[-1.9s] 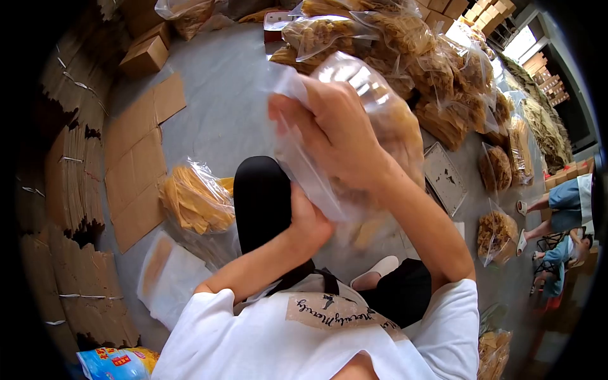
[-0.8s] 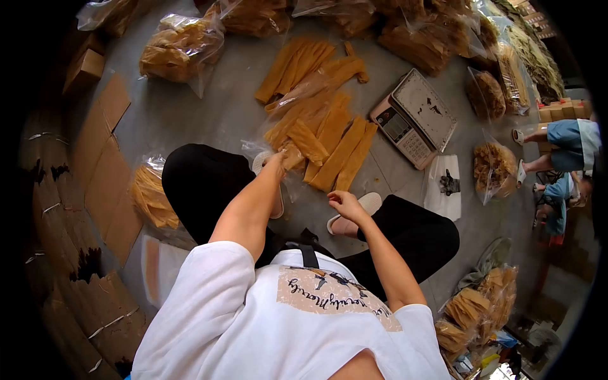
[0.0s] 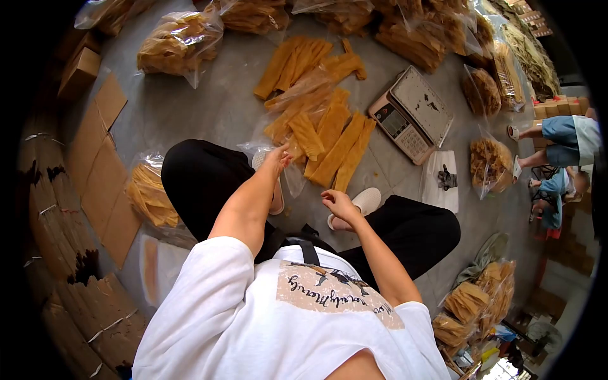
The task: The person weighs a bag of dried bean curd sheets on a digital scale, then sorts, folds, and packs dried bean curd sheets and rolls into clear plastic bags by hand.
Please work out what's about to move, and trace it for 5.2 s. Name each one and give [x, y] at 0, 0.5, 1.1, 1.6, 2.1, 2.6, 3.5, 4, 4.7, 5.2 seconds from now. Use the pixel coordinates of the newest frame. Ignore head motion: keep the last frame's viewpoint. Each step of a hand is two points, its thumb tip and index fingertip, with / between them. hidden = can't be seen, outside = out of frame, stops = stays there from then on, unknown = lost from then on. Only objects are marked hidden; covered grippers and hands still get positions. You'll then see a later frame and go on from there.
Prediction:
clear zip bag of bean curd sheets: [288, 122] [290, 104] [292, 100] [318, 168] [340, 176] [338, 178] [327, 172] [343, 179] [345, 176] [322, 185]
left hand: [286, 141]/[282, 148] [258, 124]/[259, 122] [313, 107]/[316, 113] [311, 163]/[312, 155] [338, 163]/[339, 168] [342, 182]/[339, 183] [348, 204]/[347, 200] [294, 182]/[292, 178] [286, 143]/[291, 138] [279, 147]/[286, 142]
right hand: [323, 201]/[322, 195] [329, 166]/[333, 154] [302, 152]/[312, 127] [358, 165]/[357, 161] [343, 191]/[352, 178] [390, 158]/[398, 145] [360, 201]/[360, 198] [426, 150]/[425, 151] [388, 153]/[389, 138] [354, 164]/[354, 159]

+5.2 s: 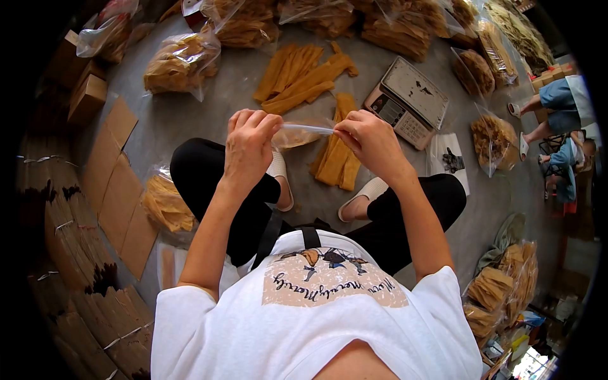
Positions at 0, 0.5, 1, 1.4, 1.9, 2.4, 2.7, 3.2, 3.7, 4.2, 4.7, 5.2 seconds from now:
clear zip bag of bean curd sheets: [298, 135] [294, 147] [299, 163] [268, 115] [240, 85] [253, 71] [253, 62] [255, 68] [262, 88] [252, 98] [248, 107] [266, 93]
thick bundle of dried bean curd sheets: [288, 69] [288, 69] [288, 69] [288, 69] [288, 69] [288, 69] [291, 67] [318, 71] [361, 66] [295, 101] [302, 131] [299, 124]
left hand: [271, 126]/[276, 121] [309, 150]/[314, 153] [318, 155]/[315, 146] [228, 28]/[233, 28] [264, 61]/[261, 67] [257, 96]/[252, 99] [260, 80]/[253, 88] [259, 87]/[254, 93] [263, 80]/[261, 86] [261, 68]/[268, 63] [270, 96]/[287, 86] [266, 100]/[280, 94]
right hand: [340, 134]/[340, 131] [322, 149]/[324, 147] [319, 159]/[313, 152] [295, 136]/[291, 115] [318, 33]/[316, 20] [288, 37]/[294, 31] [279, 78]/[311, 74] [305, 85]/[316, 84] [358, 81]/[363, 77] [318, 127]/[325, 102] [312, 126]/[310, 119] [319, 104]/[308, 108]

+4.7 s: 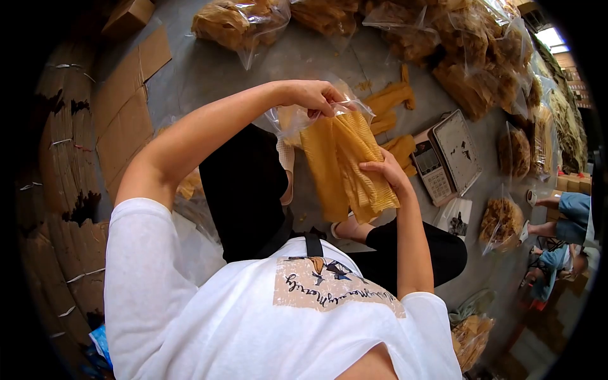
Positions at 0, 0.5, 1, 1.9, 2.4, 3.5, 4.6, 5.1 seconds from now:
clear zip bag of bean curd sheets: [304, 114] [328, 106] [314, 112] [342, 117] [355, 101] [328, 76] [304, 92] [310, 94]
thick bundle of dried bean curd sheets: [347, 161] [346, 150] [310, 144] [337, 142] [317, 110] hidden hidden hidden
dried bean curd sheet: [388, 98] [388, 98] [388, 98] [388, 98] [388, 98] [388, 107] [329, 102] [353, 130]
left hand: [334, 115]/[354, 110] [327, 115]/[342, 113] [333, 127]/[345, 129] [345, 108]/[348, 112] [366, 89]/[363, 94] [323, 113]/[323, 112] [347, 124]/[351, 123] [359, 120]/[357, 122]
right hand: [360, 164]/[359, 150] [375, 142]/[362, 137] [319, 126]/[316, 124] [350, 171]/[368, 162] [314, 110]/[326, 99] [373, 114]/[369, 103] [333, 122]/[333, 119] [339, 134]/[337, 118]

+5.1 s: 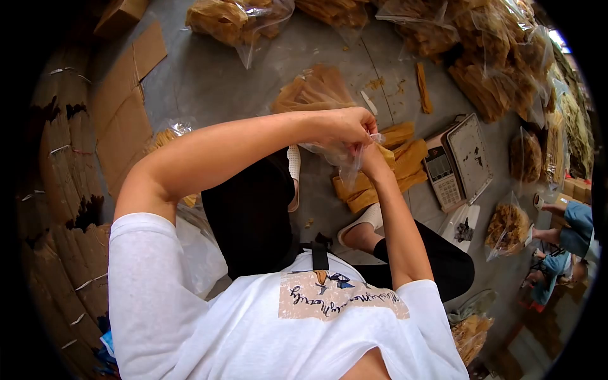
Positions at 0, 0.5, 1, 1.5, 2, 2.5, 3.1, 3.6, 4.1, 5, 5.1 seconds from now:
clear zip bag of bean curd sheets: [318, 106] [320, 118] [344, 113] [345, 104] [350, 118] [351, 177] [347, 184] [341, 177] [343, 172] [342, 180] [342, 178]
long folded dried bean curd sheet: [396, 135] [396, 135] [396, 135] [381, 146] [421, 147] [365, 215] [363, 230] [363, 193] [357, 190] [383, 233] [384, 229]
left hand: [374, 140]/[371, 140] [377, 155]/[375, 155] [360, 85]/[350, 80] [355, 111]/[344, 106] [373, 86]/[374, 89] [397, 210]/[398, 208] [397, 221]/[395, 218] [389, 235]/[387, 229] [365, 196]/[363, 191] [367, 201]/[377, 193] [369, 199]/[375, 192]
right hand: [349, 146]/[348, 128] [352, 159]/[356, 148] [392, 164]/[390, 154] [373, 148]/[368, 139] [434, 174]/[436, 163] [373, 195]/[371, 184] [356, 217]/[356, 205] [342, 189]/[342, 176] [358, 205]/[362, 194] [395, 228]/[391, 217] [398, 224]/[395, 214]

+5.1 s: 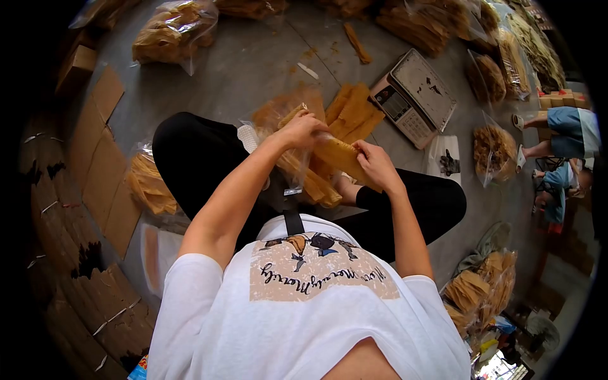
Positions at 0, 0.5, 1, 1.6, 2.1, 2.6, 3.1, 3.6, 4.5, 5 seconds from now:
clear zip bag of bean curd sheets: [291, 131] [289, 134] [290, 133] [287, 133] [285, 131] [285, 126] [309, 133] [313, 121] [442, 64] [434, 86]
long folded dried bean curd sheet: [342, 159] [335, 150] [332, 149] [331, 146] [332, 147] [328, 143] [320, 132] hidden hidden hidden
left hand: [322, 142]/[327, 135] [324, 136]/[323, 132] [323, 137]/[323, 135] [321, 132]/[320, 129] [327, 138]/[323, 131] [306, 129]/[309, 120] [314, 102]/[312, 101] [313, 66]/[314, 74] [343, 124]/[345, 117] [316, 147]/[317, 142]
right hand: [358, 154]/[352, 147] [335, 140]/[338, 136] [335, 143]/[337, 141] [334, 134]/[335, 132] [328, 129]/[329, 127] [348, 160]/[351, 146] [332, 140]/[339, 124] [342, 135]/[350, 115] [498, 70]/[492, 59] [457, 125]/[453, 128]

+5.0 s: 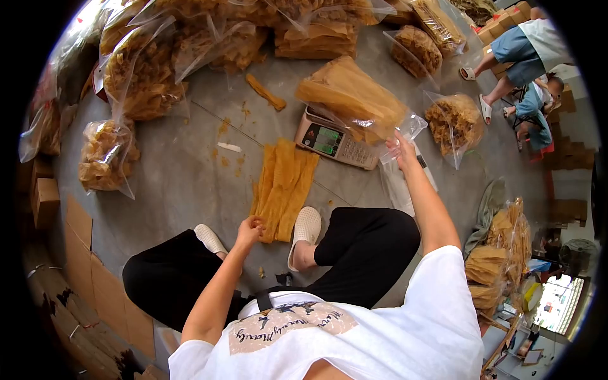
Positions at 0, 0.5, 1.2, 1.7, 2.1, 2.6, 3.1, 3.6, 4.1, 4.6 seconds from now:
stack of dried bean curd sheets: [272, 188] [272, 188] [268, 189] [245, 195] [220, 206] [223, 205] [239, 207] [268, 206] [246, 218] hidden
pair of long dried bean curd sheets: [296, 195] [296, 195] [296, 195] [279, 197] [281, 197] [265, 199] [304, 174] [478, 192] [347, 176] [258, 205]
left hand: [262, 227]/[263, 219] [254, 240]/[252, 232] [262, 222]/[248, 208] [248, 216]/[248, 217] [224, 215]/[227, 215] [231, 221]/[232, 217] [252, 222]/[245, 212] [273, 222]/[269, 212] [265, 212]/[242, 203] [167, 261]/[151, 250]
right hand: [397, 131]/[395, 134] [419, 134]/[438, 123] [307, 193]/[308, 187] [281, 203]/[285, 204] [281, 196]/[284, 191] [267, 202]/[268, 193] [324, 180]/[324, 162] [501, 196]/[499, 174] [349, 188]/[354, 176] [274, 218]/[276, 209]

